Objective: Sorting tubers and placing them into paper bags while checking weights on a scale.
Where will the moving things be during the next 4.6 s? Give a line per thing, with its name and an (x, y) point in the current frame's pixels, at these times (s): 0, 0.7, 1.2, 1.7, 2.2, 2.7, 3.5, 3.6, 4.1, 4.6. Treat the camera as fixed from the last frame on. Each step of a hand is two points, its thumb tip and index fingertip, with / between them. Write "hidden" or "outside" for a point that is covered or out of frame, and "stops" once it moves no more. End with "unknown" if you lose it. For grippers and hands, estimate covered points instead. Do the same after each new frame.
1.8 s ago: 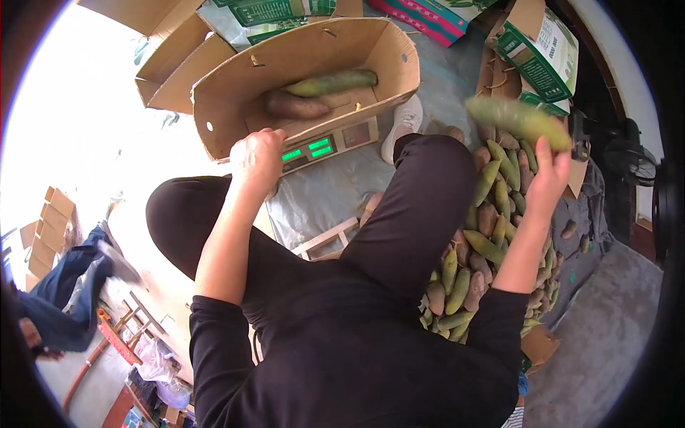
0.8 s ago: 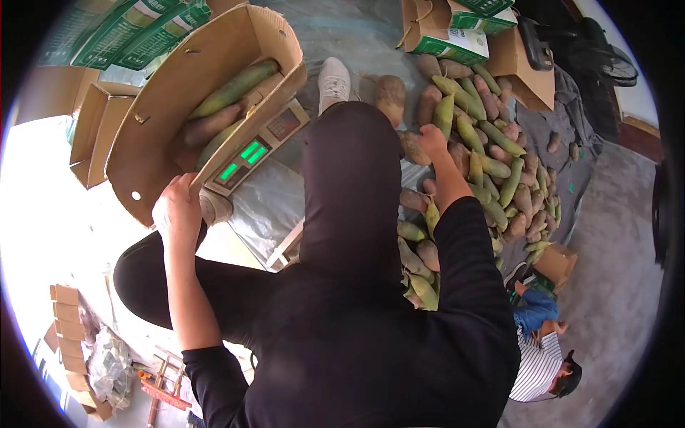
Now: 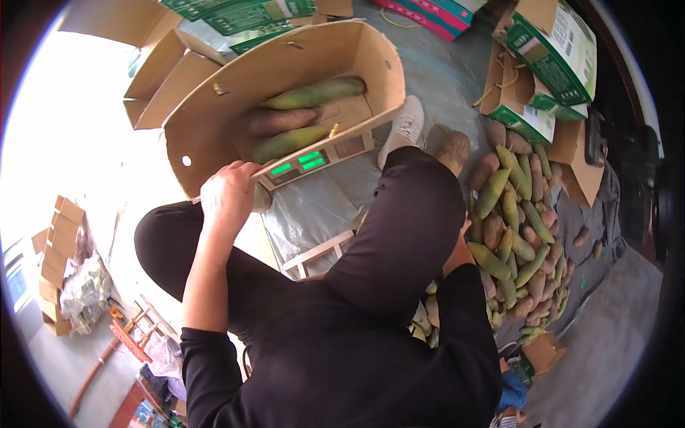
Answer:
plump brown tuber: (456, 194) (474, 94) (345, 107) (340, 110) (336, 112) stops
long yellow-green radish: (450, 281) (450, 281) (450, 281) (450, 281) (450, 281) (449, 283) (410, 123) (296, 111) (286, 134) (281, 147)
left hand: (250, 177)/(257, 169) (249, 181)/(258, 172) (246, 175)/(251, 165) (248, 169)/(247, 160) (238, 175)/(240, 161) (251, 177)/(252, 169) (251, 173)/(255, 162) (244, 172)/(250, 163) (250, 170)/(254, 158) (250, 176)/(252, 167)
right hand: (445, 219)/(452, 204) (465, 112)/(496, 64) (371, 82)/(372, 38) (460, 229)/(464, 216) (442, 258)/(451, 247) (456, 260)/(457, 259) (554, 132)/(510, 89) (440, 93)/(422, 44) (464, 221)/(470, 213) (433, 244)/(440, 226)

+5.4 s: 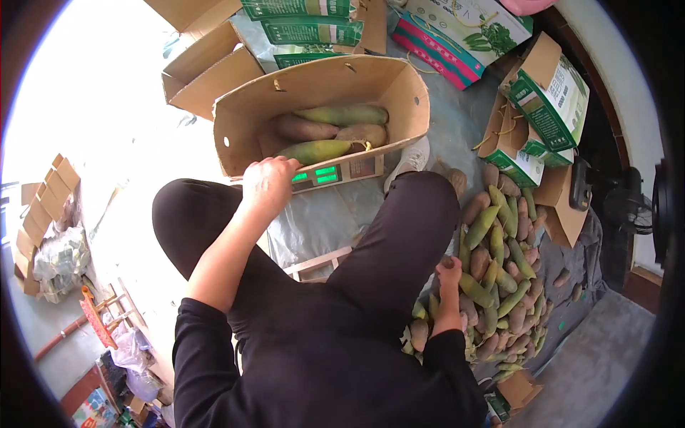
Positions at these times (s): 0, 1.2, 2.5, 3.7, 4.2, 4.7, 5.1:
small reddish-brown tuber: (447, 262) (276, 138) stops
green radish with yellow tip: (424, 307) (424, 307) (419, 309) (351, 114) stops
left hand: (287, 175)/(293, 170) (276, 171)/(284, 165) (279, 170)/(283, 163) (277, 167)/(283, 157) (278, 163)/(277, 154) (282, 166)/(287, 155) (281, 168)/(283, 160)
right hand: (437, 265)/(448, 255) (469, 171)/(471, 160) (424, 298)/(424, 290) (443, 122)/(455, 106) (418, 285)/(421, 283) (483, 301)/(500, 301) (473, 296)/(480, 298)

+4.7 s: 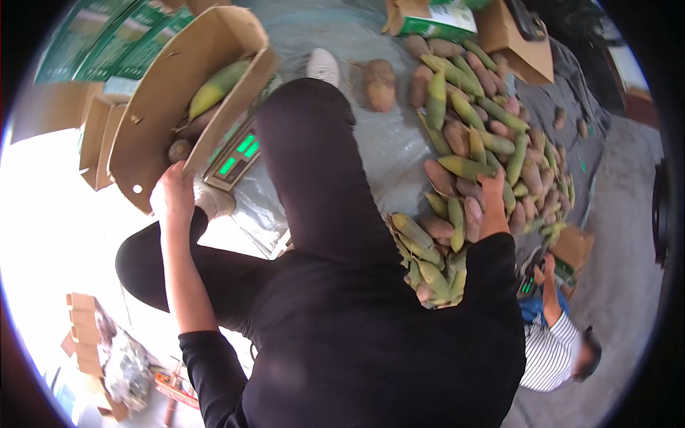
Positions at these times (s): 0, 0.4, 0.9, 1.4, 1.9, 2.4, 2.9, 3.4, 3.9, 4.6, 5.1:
open cardboard carton with rope handles: (190, 107) (180, 113) (184, 109) (184, 116) (182, 118) (182, 113) (178, 117) (187, 111) (184, 111) stops
thick tapered green radish: (466, 168) (454, 167) (430, 118) (209, 53) (174, 126) stops
large reddish-brown tuber: (436, 227) (436, 227) (436, 227) (436, 227) (436, 227) (436, 227) (425, 221) (429, 195) (354, 40) (187, 139) (187, 139)
left hand: (187, 176)/(185, 164) (184, 180)/(183, 171) (185, 178)/(189, 168) (186, 179)/(188, 169) (181, 177)/(176, 166) (181, 175)/(175, 164) (177, 178)/(172, 167) (188, 175)/(186, 163) (190, 177)/(189, 173) (179, 179)/(185, 173) (184, 181)/(180, 170)
right hand: (479, 172)/(497, 164) (466, 172)/(476, 170) (454, 129)/(469, 121) (249, 42)/(255, 2) (418, 124)/(419, 116) (455, 202)/(460, 198) (430, 224)/(440, 215) (435, 197)/(445, 192) (400, 51)/(404, 31) (249, 45)/(252, 29) (410, 184)/(413, 175)

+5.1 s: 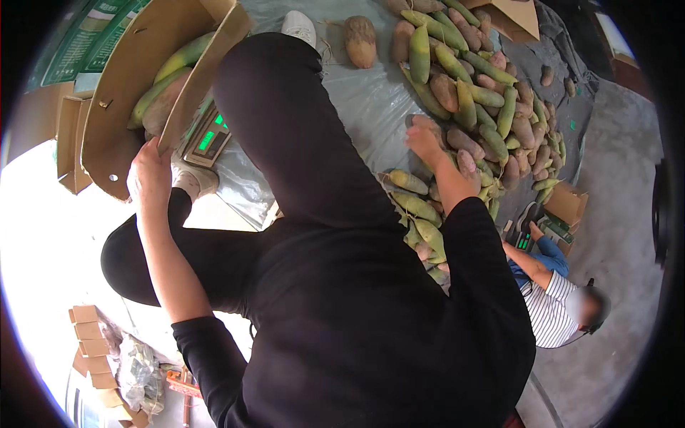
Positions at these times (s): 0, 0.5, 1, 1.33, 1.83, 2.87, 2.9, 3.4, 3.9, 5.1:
large reddish-brown tuber: (164, 107) (164, 107) (164, 107) (164, 107) (164, 107) (161, 118) (161, 119) outside (424, 113) hidden
left hand: (166, 153)/(161, 143) (134, 174)/(125, 151) (135, 181)/(124, 165) (130, 177)/(119, 162) (119, 175)/(108, 161) (110, 178)/(104, 160) (110, 176)/(104, 159) (108, 171)/(103, 157) (103, 177)/(100, 163) (93, 180)/(86, 178)
right hand: (405, 143)/(408, 134) (391, 177)/(389, 168) (389, 182)/(387, 178) (384, 166)/(384, 162) (355, 6)/outside (183, 98)/(176, 93) (182, 95)/(174, 93) outside (434, 105)/(439, 109) outside

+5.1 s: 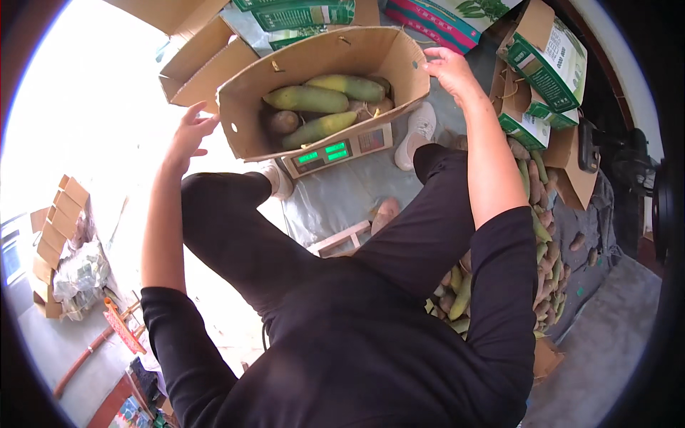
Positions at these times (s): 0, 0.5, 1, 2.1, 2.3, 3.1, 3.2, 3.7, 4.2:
open cardboard carton with rope handles: (323, 94) (321, 97) (320, 97) (173, 153) (168, 209) (240, 296) (240, 291) (219, 301) (219, 301)
left hand: (217, 114)/(203, 104) (229, 115)/(225, 113) (235, 114)/(235, 112) (149, 179)/(158, 176) (160, 242)/(165, 240) (216, 329)/(212, 333) (217, 326)/(212, 330) (185, 270)/(171, 265) (169, 207)/(175, 212)
right hand: (423, 65)/(424, 52) (418, 61)/(421, 49) (416, 58)/(416, 53) (226, 53)/(239, 39) (181, 147)/(191, 116) (177, 247)/(174, 233) (173, 217)/(169, 204) (351, 83)/(346, 69) (436, 184)/(437, 178)

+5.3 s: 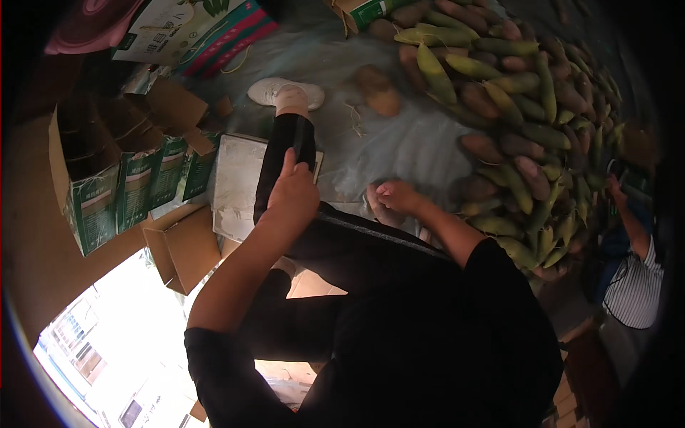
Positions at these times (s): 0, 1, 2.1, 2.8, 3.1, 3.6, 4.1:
oblong pinkish-brown tuber: hidden hidden (396, 179) (444, 173) (443, 138) stops
left hand: (304, 196)/(303, 185) (298, 174)/(302, 166) (285, 144)/(287, 143) (301, 142)/(301, 123) (306, 146)/(293, 133) (316, 175)/(308, 151) (274, 257)/(272, 248)
right hand: (381, 197)/(380, 195) (385, 199)/(383, 195) (348, 216)/(348, 211) (353, 209)/(352, 203) (390, 197)/(390, 194) (394, 189)/(394, 188) (391, 150)/(389, 142)

